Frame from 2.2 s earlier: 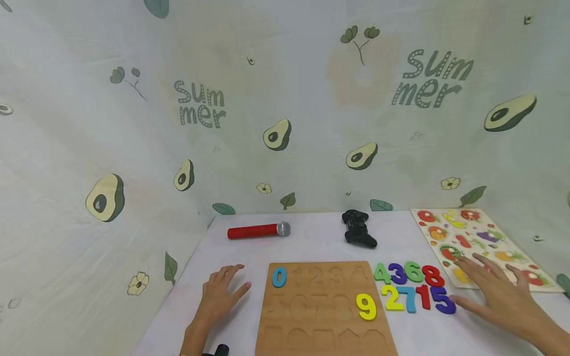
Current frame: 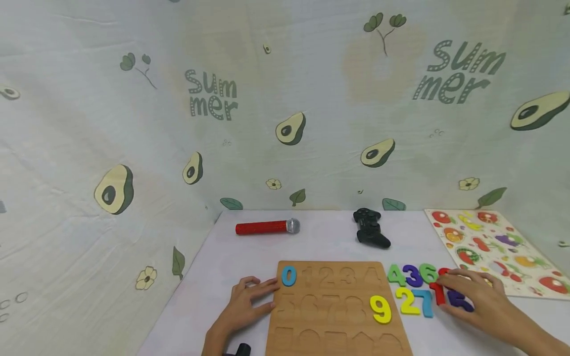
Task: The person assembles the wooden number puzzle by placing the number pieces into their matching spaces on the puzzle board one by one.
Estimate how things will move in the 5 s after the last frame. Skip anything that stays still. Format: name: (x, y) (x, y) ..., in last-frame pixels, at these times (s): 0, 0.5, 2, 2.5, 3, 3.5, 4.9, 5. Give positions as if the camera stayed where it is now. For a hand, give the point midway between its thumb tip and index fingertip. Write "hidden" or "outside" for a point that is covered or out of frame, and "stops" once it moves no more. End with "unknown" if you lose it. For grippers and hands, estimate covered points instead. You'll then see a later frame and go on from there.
red number 1 piece: (438, 294) (420, 283) (376, 275) (360, 274) (347, 273) (333, 272) (310, 274) (310, 274)
right hand: (443, 303) (425, 291) (379, 281) (363, 280) (349, 279) (335, 278) (311, 279) (310, 279)

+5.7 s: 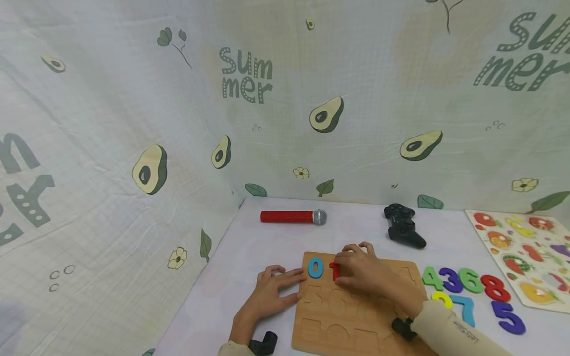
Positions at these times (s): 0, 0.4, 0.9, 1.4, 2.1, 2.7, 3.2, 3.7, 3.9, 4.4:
yellow number 2 piece: (442, 300) (442, 300) (442, 300) (442, 300) (442, 300) (442, 300) (442, 300) (456, 307) stops
right hand: (337, 276) (340, 274) (360, 276) (380, 279) (410, 288) (427, 296) (438, 301) (442, 311) (442, 315) (443, 318)

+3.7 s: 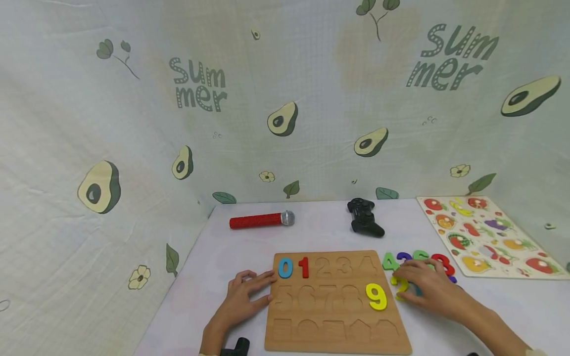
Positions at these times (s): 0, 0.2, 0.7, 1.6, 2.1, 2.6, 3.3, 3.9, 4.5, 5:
yellow number 2 piece: (401, 285) (402, 286) (403, 289) (400, 287) (392, 280) (384, 275) (370, 267) (359, 267) (348, 266) (340, 267)
right hand: (399, 292) (399, 296) (400, 298) (401, 296) (393, 288) (386, 284) (371, 276) (360, 275) (349, 274) (341, 276)

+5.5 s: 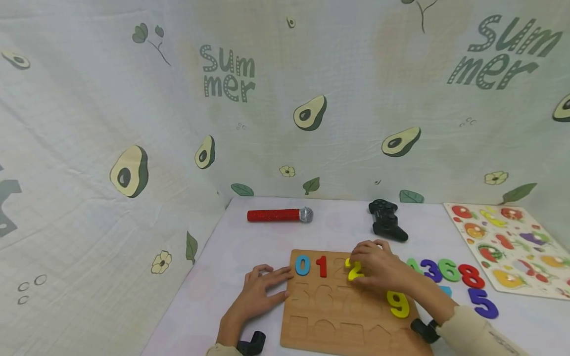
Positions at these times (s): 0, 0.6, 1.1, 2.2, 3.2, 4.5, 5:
yellow number 2 piece: (354, 270) (348, 268) (344, 267) stops
right hand: (354, 277) (349, 275) (345, 273) (342, 271) (375, 276) (426, 283) (438, 283)

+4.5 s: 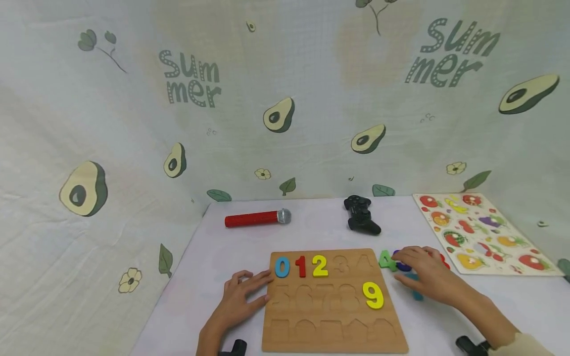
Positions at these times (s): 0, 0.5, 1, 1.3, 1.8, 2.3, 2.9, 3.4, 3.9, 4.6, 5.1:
purple number 3 piece: (402, 262) (402, 262) (402, 262) (403, 259) (403, 259) (403, 257) (402, 256) (394, 256) (388, 257) (379, 260) (373, 259)
right hand: (398, 273) (408, 272) (411, 270) (411, 266) (406, 263) (406, 264) (405, 263) (399, 262) (391, 264) (382, 267) (376, 267)

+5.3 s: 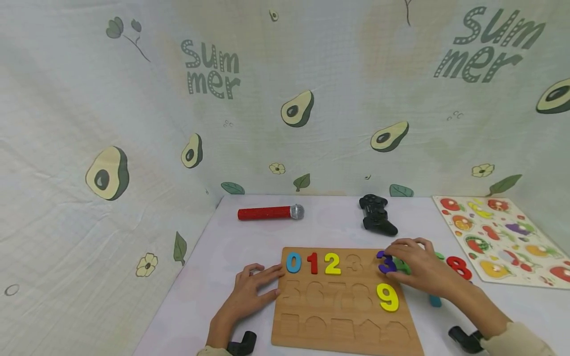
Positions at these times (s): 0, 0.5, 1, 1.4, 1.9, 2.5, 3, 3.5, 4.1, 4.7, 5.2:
purple number 3 piece: (387, 262) (381, 262) (375, 263) (372, 262) (365, 262) (360, 264) (357, 263) stops
right hand: (390, 269) (385, 269) (377, 269) (373, 270) (366, 270) (361, 271) (360, 271) (358, 270) (369, 271) (389, 276) (406, 280)

